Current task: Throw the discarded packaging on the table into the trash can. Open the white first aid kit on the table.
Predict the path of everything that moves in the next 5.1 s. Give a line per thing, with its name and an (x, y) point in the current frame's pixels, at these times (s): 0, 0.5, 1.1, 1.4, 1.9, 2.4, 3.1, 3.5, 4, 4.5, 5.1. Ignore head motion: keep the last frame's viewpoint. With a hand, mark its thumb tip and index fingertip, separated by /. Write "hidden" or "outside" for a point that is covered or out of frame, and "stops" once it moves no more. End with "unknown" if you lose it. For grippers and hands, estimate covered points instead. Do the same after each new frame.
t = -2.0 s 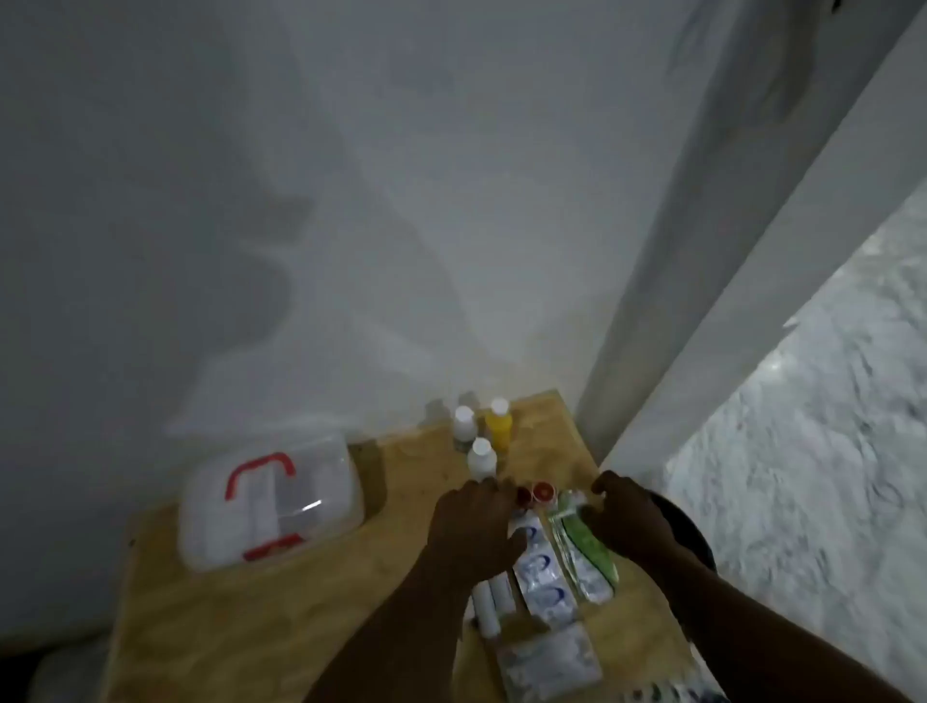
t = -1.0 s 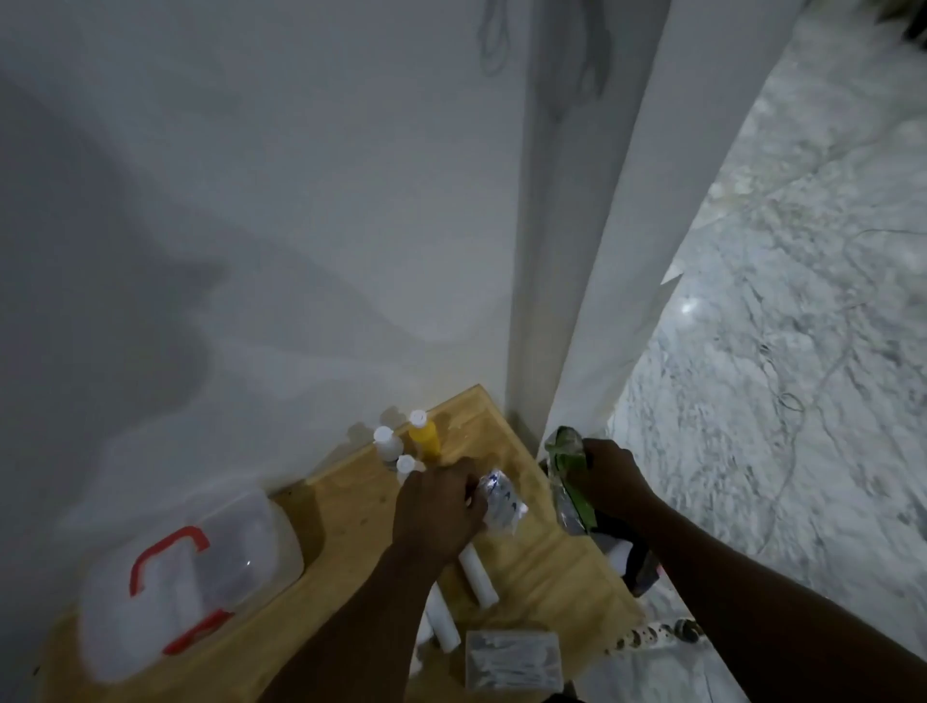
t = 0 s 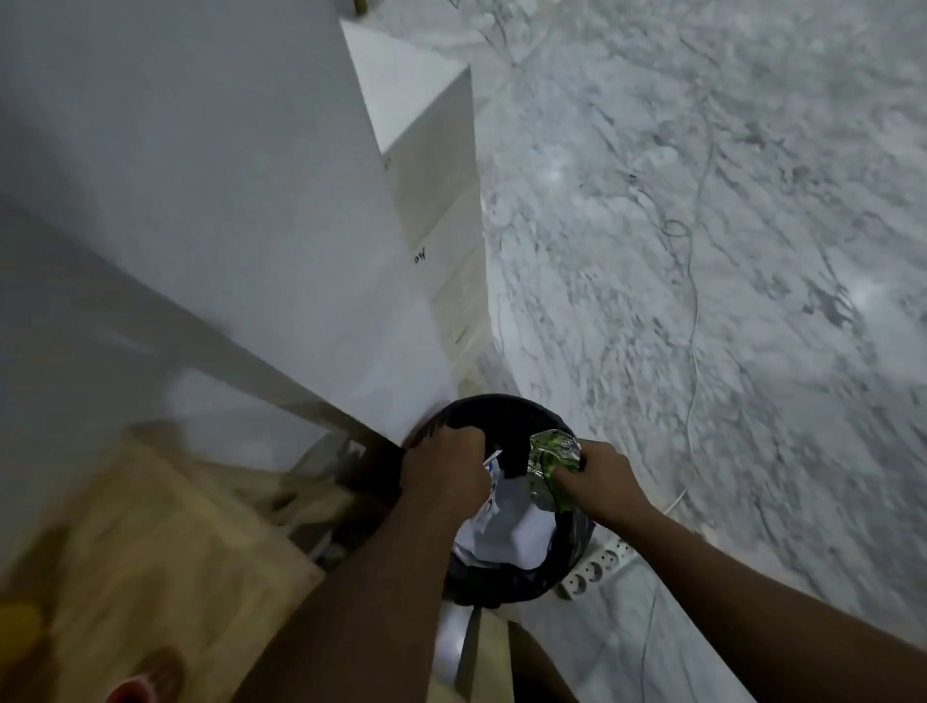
white and blue wrapper: (490, 490) (501, 484) (508, 481) hidden hidden hidden hidden hidden hidden hidden hidden
green foil wrapper: (549, 467) (542, 482) (533, 487) hidden hidden hidden hidden hidden hidden hidden hidden
left hand: (473, 460)/(472, 463) (490, 468)/(486, 468) (499, 479)/(493, 475) (493, 485)/(488, 470) outside unknown
right hand: (560, 468)/(577, 479) (551, 485)/(561, 491) (539, 492)/(544, 495) (545, 491)/(543, 488) (95, 542)/(72, 554) unknown

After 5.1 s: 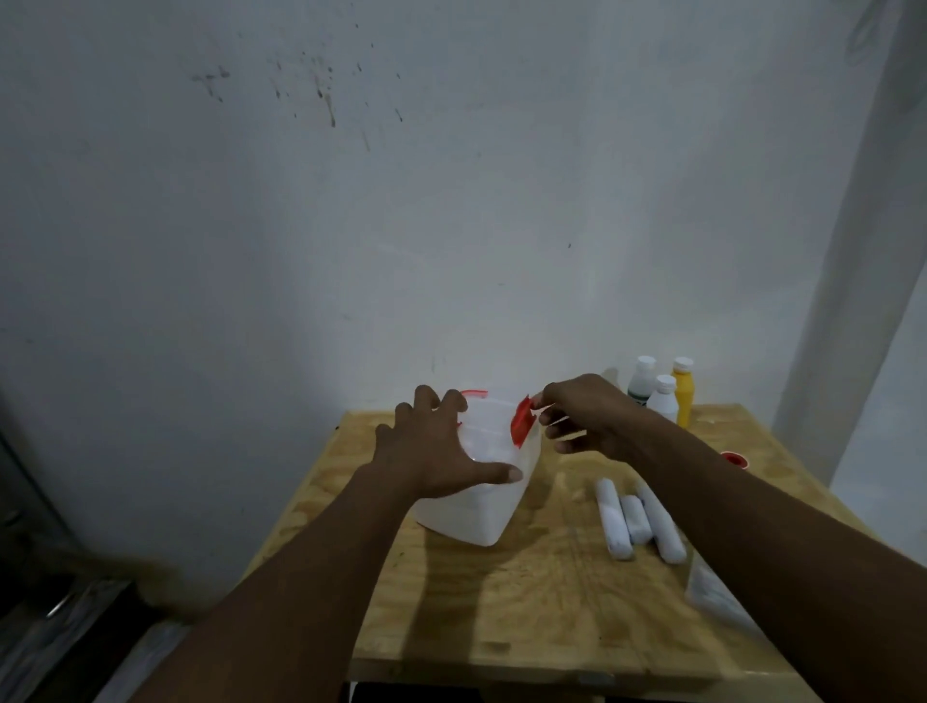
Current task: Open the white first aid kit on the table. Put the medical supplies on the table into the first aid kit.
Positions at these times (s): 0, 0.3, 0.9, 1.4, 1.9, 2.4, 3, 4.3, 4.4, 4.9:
white first aid kit box: (481, 475) (473, 477) (486, 494) (486, 501) (489, 506) (486, 520) (498, 519) stops
clear plastic packet: (718, 594) (718, 594) (718, 594) (718, 594) (718, 594) (718, 594) (718, 594) (541, 490) stops
left hand: (519, 473)/(465, 406) (486, 453)/(459, 406) (393, 333)/(423, 373) (401, 356)/(413, 400) (418, 400)/(412, 432) (416, 441)/(414, 475) (418, 467)/(414, 481) (424, 461)/(421, 480) stops
right hand: (537, 403)/(533, 412) (521, 389)/(541, 380) (518, 324)/(519, 319) (521, 383)/(526, 369) (524, 400)/(530, 407) (573, 428)/(581, 434) (732, 620)/(751, 545) (523, 491)/(549, 468) (522, 494)/(550, 475) (541, 482)/(548, 466)

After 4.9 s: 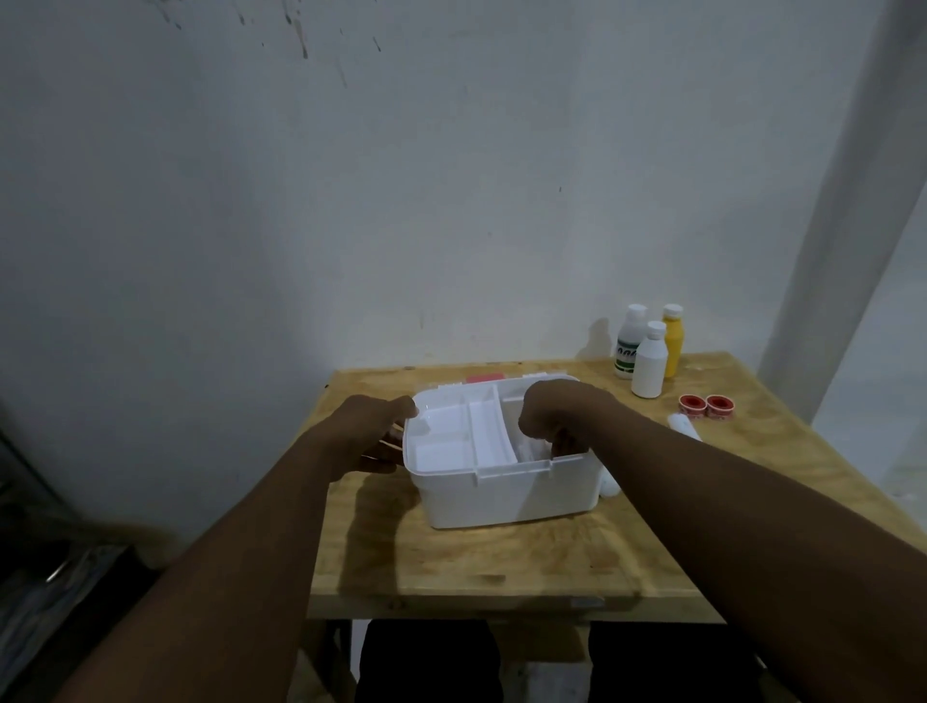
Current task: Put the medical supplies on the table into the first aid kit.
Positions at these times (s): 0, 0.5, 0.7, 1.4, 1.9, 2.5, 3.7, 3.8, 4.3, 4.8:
short white gauze roll: hidden hidden hidden (623, 469) (583, 349) (426, 430) (428, 436) stops
long white bandage roll: (649, 460) (649, 460) (649, 460) (649, 460) (649, 460) (649, 460) (649, 460) (649, 460) (653, 475) (511, 356)
left hand: (419, 412)/(417, 430) (409, 402)/(400, 429) (403, 403)/(394, 431) (395, 397)/(390, 427) (399, 393)/(401, 418) (398, 391)/(404, 417) (411, 385)/(416, 414) stops
right hand: (533, 427)/(539, 413) (501, 443)/(492, 451) (503, 446)/(481, 458) (615, 454)/(630, 447) (577, 344)/(587, 342) (420, 421)/(449, 408) (439, 426)/(443, 412) (440, 424)/(443, 408) (631, 443)/(640, 431) (506, 336)/(520, 319)

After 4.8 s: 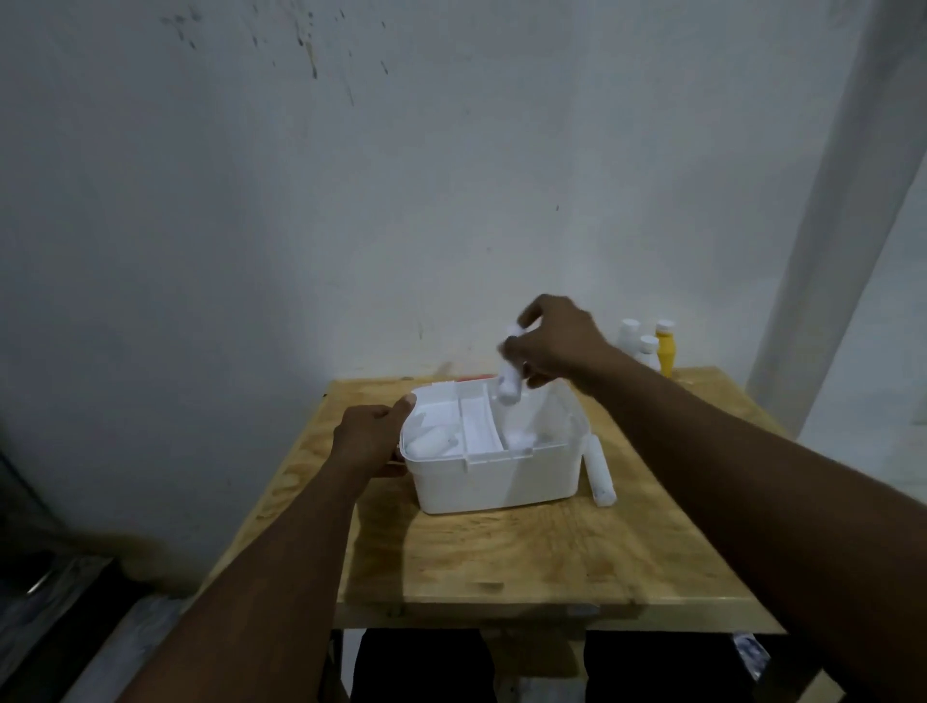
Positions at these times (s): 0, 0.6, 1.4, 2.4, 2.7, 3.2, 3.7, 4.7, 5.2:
long white bandage roll: (511, 367) (474, 435) hidden (476, 429) stops
red tape roll: (685, 418) (685, 418) (685, 418) (664, 353) (657, 332) (428, 362) (430, 402) (425, 408) (424, 409)
red tape roll: (711, 419) (711, 419) (711, 419) (712, 414) (696, 320) (463, 349) (445, 393) (440, 402) (446, 403)
left hand: (413, 394)/(414, 428) (414, 395)/(415, 427) (604, 357)/(597, 363) (695, 405)/(678, 409) (658, 336)/(642, 342) (437, 364)/(420, 369) (434, 406)/(427, 402) (432, 412)/(426, 406) (432, 403)/(423, 404)
right hand: (506, 348)/(519, 331) (473, 411)/(477, 405) (681, 338)/(677, 341) (708, 415)/(717, 414) (688, 321)/(701, 324) (456, 351)/(469, 349) (443, 394)/(444, 390) (439, 403)/(439, 397) (447, 405)/(448, 393)

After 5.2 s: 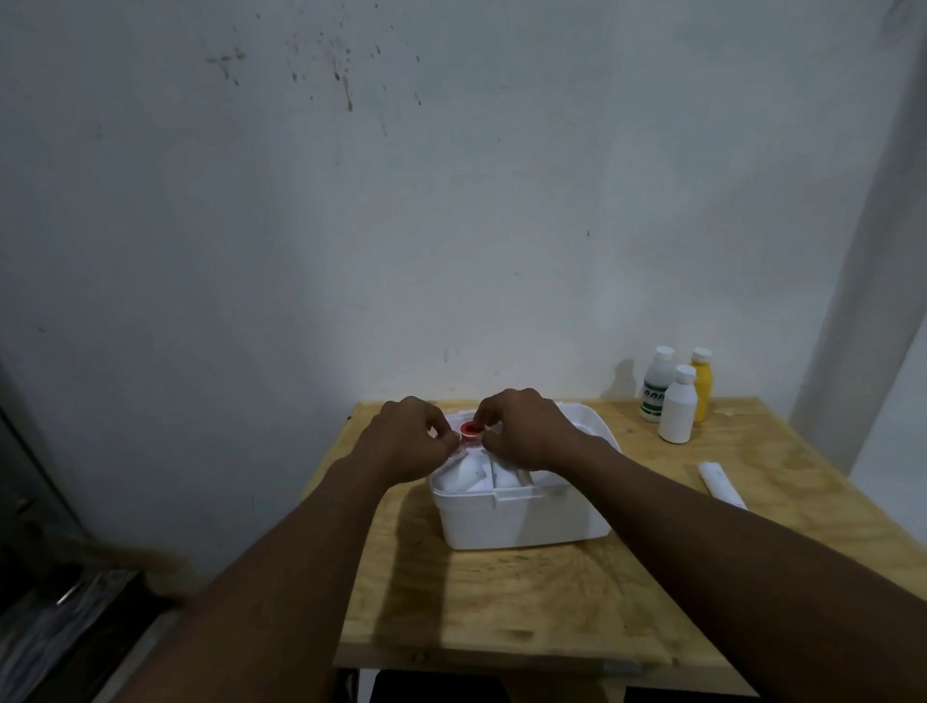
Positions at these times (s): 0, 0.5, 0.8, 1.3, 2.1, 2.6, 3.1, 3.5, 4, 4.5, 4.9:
long white bandage roll: (633, 508) (633, 508) (633, 508) (633, 508) (650, 436) (569, 365) (537, 447) (541, 464) (535, 470) stops
long white bandage roll: (721, 486) (721, 486) (721, 486) (721, 486) (733, 442) (630, 363) (580, 439) (579, 460) (570, 466) stops
left hand: (459, 432)/(449, 433) (454, 419)/(449, 430) (490, 382)/(490, 382) (664, 449)/(649, 424) (674, 404)/(663, 382) (564, 347)/(558, 332) (543, 448)/(530, 421) (551, 477)/(546, 451) (543, 473)/(554, 461) (542, 433)/(549, 438) (598, 395)/(603, 394)
right hand: (474, 436)/(475, 422) (477, 426)/(475, 419) (573, 356)/(567, 356) (711, 460)/(723, 444) (708, 408)/(713, 396) (621, 336)/(620, 314) (571, 429)/(563, 400) (573, 465)/(559, 432) (581, 463)/(563, 449) (585, 424)/(577, 419) (674, 350)/(665, 351)

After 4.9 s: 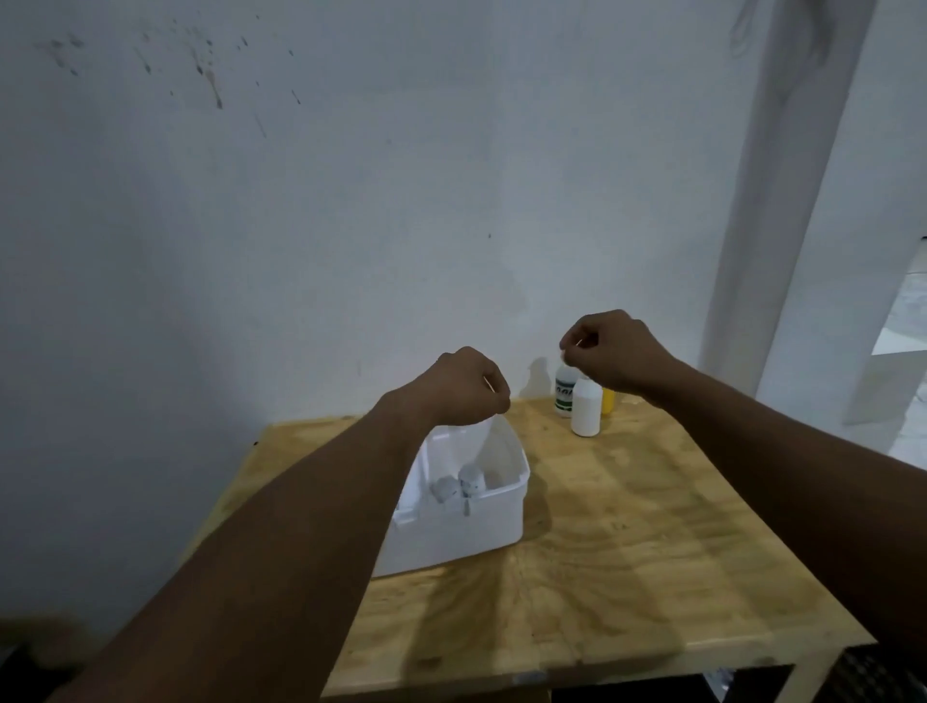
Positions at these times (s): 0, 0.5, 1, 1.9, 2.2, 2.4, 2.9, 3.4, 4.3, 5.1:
plain white bottle: (587, 404) (587, 404) (593, 393) (481, 349) (440, 387) (447, 418) (452, 461) (451, 465) (455, 458) (455, 458)
yellow bottle: (608, 399) (608, 399) (610, 370) (537, 341) (486, 387) (489, 427) (498, 468) stops
left hand: (501, 400)/(507, 397) (583, 388)/(576, 362) (592, 379)/(589, 367) (484, 312)/(466, 303) (446, 352)/(428, 340) (458, 382)/(441, 370) (465, 451)/(454, 435) (463, 461)/(455, 450) (394, 393)/(382, 397) (355, 424)/(362, 444)
right hand: (568, 349)/(562, 351) (618, 364)/(613, 345) (609, 365)/(599, 344) (534, 291)/(531, 290) (487, 335)/(482, 334) (482, 378)/(478, 376) (479, 450)/(475, 436) (486, 454)/(478, 446) (517, 391)/(519, 390) (565, 371)/(569, 354)

